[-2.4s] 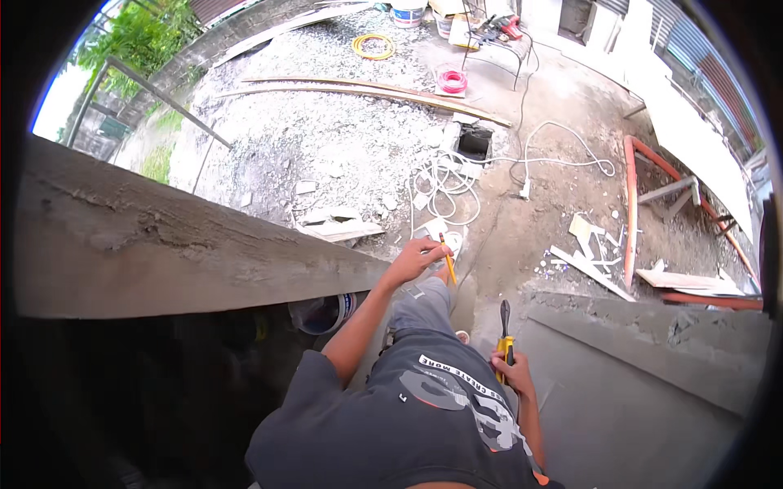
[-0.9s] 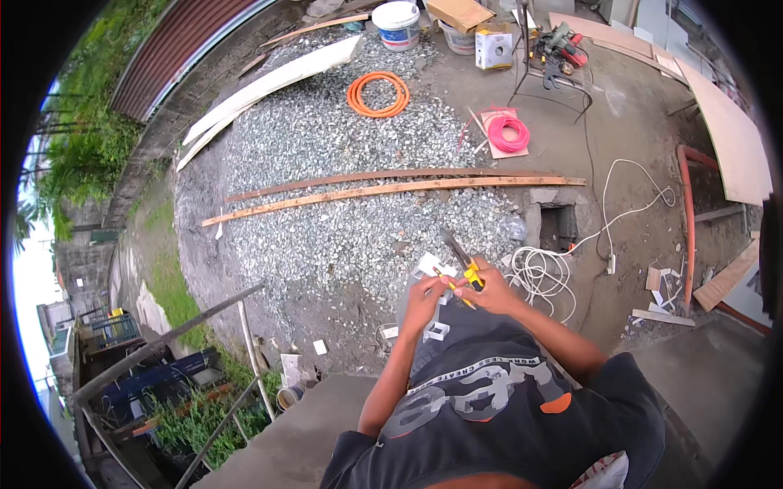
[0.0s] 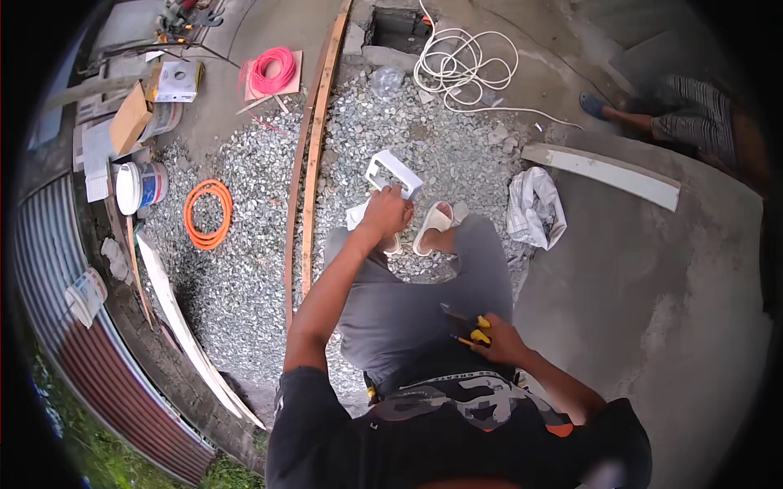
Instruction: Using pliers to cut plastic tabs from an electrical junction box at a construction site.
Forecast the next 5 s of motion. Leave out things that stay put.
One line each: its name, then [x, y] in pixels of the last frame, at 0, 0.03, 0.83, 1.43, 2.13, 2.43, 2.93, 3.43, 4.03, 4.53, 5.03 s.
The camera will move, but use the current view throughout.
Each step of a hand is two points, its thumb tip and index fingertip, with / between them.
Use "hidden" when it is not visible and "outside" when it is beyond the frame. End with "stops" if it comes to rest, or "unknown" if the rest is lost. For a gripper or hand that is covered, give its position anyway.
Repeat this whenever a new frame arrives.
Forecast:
yellow-handled cutting pliers: [471, 326] [466, 329] [452, 295] [443, 276] [514, 238] [528, 183] [497, 166] [489, 173] [481, 180] [444, 192] [449, 192]
white plastic junction box: [394, 176] [398, 176] [429, 189] [428, 187] [433, 182] [470, 155] [467, 147] [447, 168] [436, 148] [421, 142] [418, 147]
small flat white plastic plate: [357, 216] [368, 208] [418, 183] [400, 208] [414, 209] stops
left hand: [410, 207]/[407, 204] [412, 209]/[408, 206] [418, 211]/[421, 208] [406, 231]/[406, 221] [420, 197]/[419, 192] [439, 160]/[447, 156] [444, 170]/[443, 166] [449, 170]/[440, 177] [432, 158]/[429, 158] [413, 178]/[398, 167] [412, 182]/[396, 170]
right hand: [472, 349]/[477, 336] [469, 349]/[472, 337] [433, 283]/[427, 277] [449, 289]/[446, 277] [496, 247]/[497, 239] [508, 185]/[512, 176] [476, 172]/[479, 161] [469, 182]/[473, 169] [468, 201]/[466, 189] [447, 213]/[443, 197] [448, 212]/[455, 193]

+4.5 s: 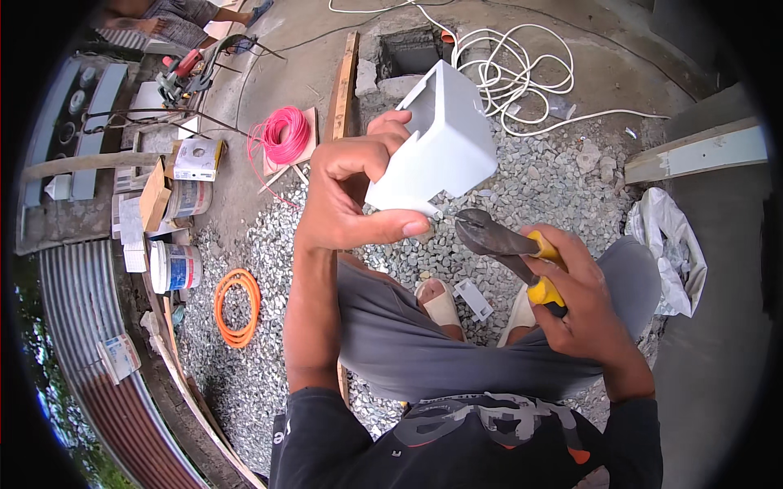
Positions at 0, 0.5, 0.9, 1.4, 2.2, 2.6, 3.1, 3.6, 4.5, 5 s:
yellow-handled cutting pliers: [526, 254] [536, 252] [571, 239] [516, 249] [509, 266] [509, 269] [508, 272] [507, 272] [496, 250] [496, 255]
white plastic junction box: [434, 141] [428, 153] [434, 135] [438, 144] [440, 160] [445, 162] [444, 162] [441, 163] [436, 156] [433, 157]
left hand: [426, 226]/[380, 206] [421, 237]/[374, 214] [429, 211]/[403, 189] [432, 214]/[418, 190] [430, 248]/[409, 216] [434, 255]/[416, 220] [434, 259]/[417, 224] [433, 257]/[415, 225] [435, 232]/[418, 207] [436, 236]/[403, 215]
right hand: [539, 302]/[524, 266] [542, 298]/[549, 250] [540, 291]/[537, 269] [540, 294]/[518, 258] [540, 303]/[520, 261] [543, 306]/[525, 265] [540, 309]/[522, 271] [538, 307]/[520, 273] [527, 289]/[519, 258] [524, 296]/[515, 260]

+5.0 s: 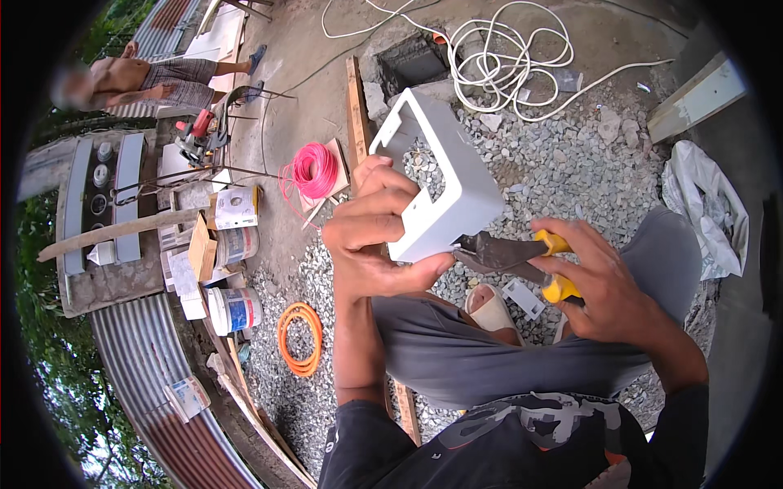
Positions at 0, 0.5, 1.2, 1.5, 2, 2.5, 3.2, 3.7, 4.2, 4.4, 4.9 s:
yellow-handled cutting pliers: [521, 259] [528, 253] [534, 248] [529, 238] [525, 244] [528, 244] [528, 248] [518, 268] [523, 266] stops
white plastic junction box: [436, 176] [430, 175] [431, 172] [432, 169] [422, 173] [426, 168] [449, 194] [450, 195] [450, 187] [453, 188] [454, 193]
left hand: [449, 256]/[415, 242] [452, 251]/[411, 245] [455, 244]/[419, 241] [454, 236]/[434, 223] [452, 247]/[424, 233] [454, 234]/[432, 228] [436, 220]/[441, 217] [415, 218]/[433, 205] [426, 222]/[432, 210] [438, 223]/[440, 221] [444, 237]/[429, 237]
right hand: [557, 295]/[539, 262] [563, 288]/[549, 252] [565, 283]/[553, 252] [567, 278]/[551, 250] [560, 283]/[548, 248] [558, 283]/[550, 257] [542, 300]/[529, 264] [540, 322]/[518, 302] [537, 316]/[529, 309] [538, 316]/[532, 311] [538, 317]/[541, 309]

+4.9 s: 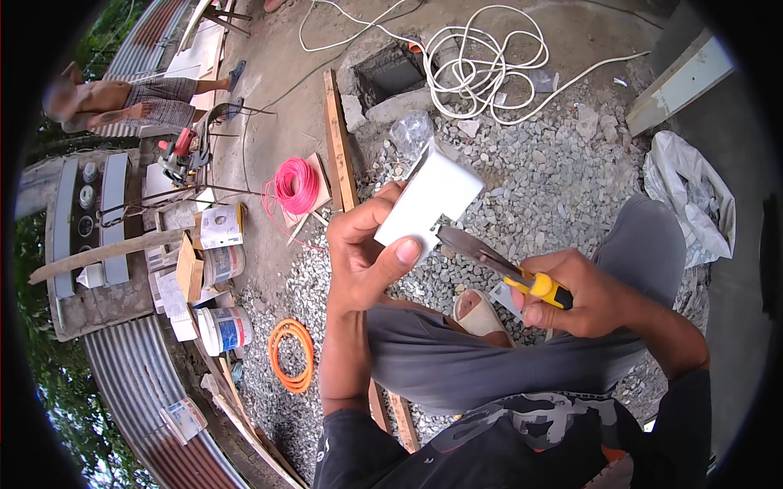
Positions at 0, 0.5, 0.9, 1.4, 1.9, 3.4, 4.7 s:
yellow-handled cutting pliers: [510, 270] [518, 283] [521, 284] [523, 285] [525, 295] [560, 180] [528, 232]
white plastic junction box: [429, 200] [444, 208] [442, 204] [441, 201] [444, 210] [488, 211] [422, 178]
left hand: [421, 245]/[408, 246] [432, 264]/[416, 253] [431, 274]/[412, 253] [432, 290]/[408, 258] [432, 307]/[410, 269] [524, 266]/[508, 244] [438, 243]/[415, 233]
right hand: [525, 318]/[527, 310] [533, 334]/[516, 321] [539, 336]/[511, 314] [543, 338]/[521, 314] [544, 341]/[519, 306] [525, 231]/[535, 213] [567, 270]/[532, 237]

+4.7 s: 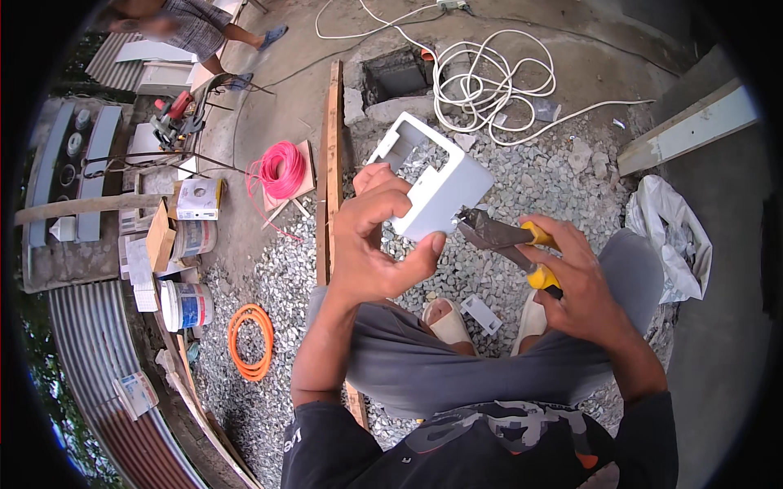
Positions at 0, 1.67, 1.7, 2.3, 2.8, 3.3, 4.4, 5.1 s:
yellow-handled cutting pliers: [516, 247] [511, 268] [511, 268] [513, 284] [519, 295] [515, 295] [513, 299] [520, 297]
white plastic junction box: [431, 177] [444, 195] [445, 195] [451, 202] [457, 207] [453, 204] [456, 208] [461, 212]
left hand: [435, 242]/[415, 229] [432, 257]/[416, 241] [433, 257]/[416, 242] [438, 266]/[419, 245] [438, 277]/[415, 258] [435, 276]/[418, 251] [438, 282]/[426, 260] [440, 281]/[423, 263]
right hand: [547, 287]/[520, 251] [522, 308]/[507, 279] [522, 309]/[507, 281] [521, 331]/[510, 311] [525, 346]/[515, 331] [523, 342]/[511, 326] [525, 350]/[515, 338] [527, 341]/[512, 321]

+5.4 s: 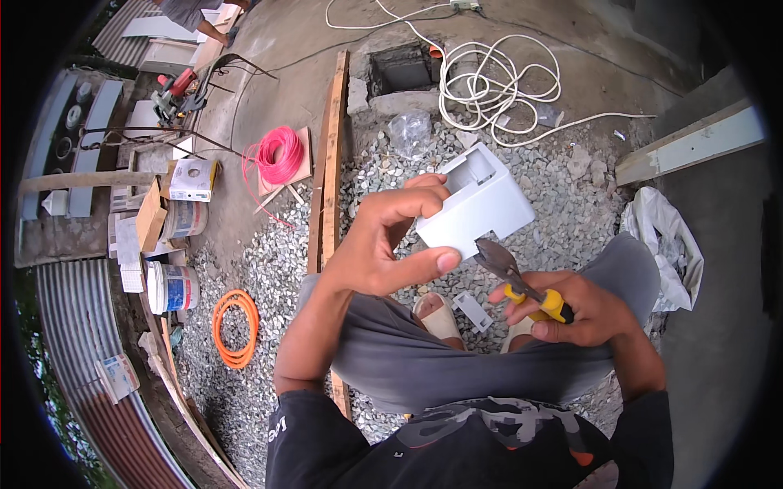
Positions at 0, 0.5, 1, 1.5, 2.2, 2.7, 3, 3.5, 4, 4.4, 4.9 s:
yellow-handled cutting pliers: [524, 287] [529, 289] [593, 167] [536, 112] [550, 171] [563, 194] [562, 195] [567, 199] [575, 214] [574, 244] [567, 266]
white plastic junction box: [473, 202] [480, 205] [468, 191] [500, 173] [434, 144] [457, 148] [454, 150] [455, 154] [464, 163] [473, 189] [483, 209]
left hand: [451, 262]/[440, 245] [461, 266]/[454, 246] [405, 166]/[452, 167] [496, 193]/[497, 174] [459, 205]/[453, 171] [481, 218]/[471, 161] [481, 221]/[470, 173] [483, 222]/[471, 180] [488, 235]/[474, 182] [475, 240]/[485, 160] [478, 264]/[497, 183]
right hand: [530, 337]/[504, 299] [532, 336]/[518, 323] [552, 211]/[555, 174] [522, 151]/[517, 134] [580, 205]/[550, 176] [633, 222]/[594, 190] [631, 221]/[593, 189] [637, 227]/[594, 195] [636, 244]/[607, 223] [614, 287]/[578, 270] [607, 311]/[570, 297]

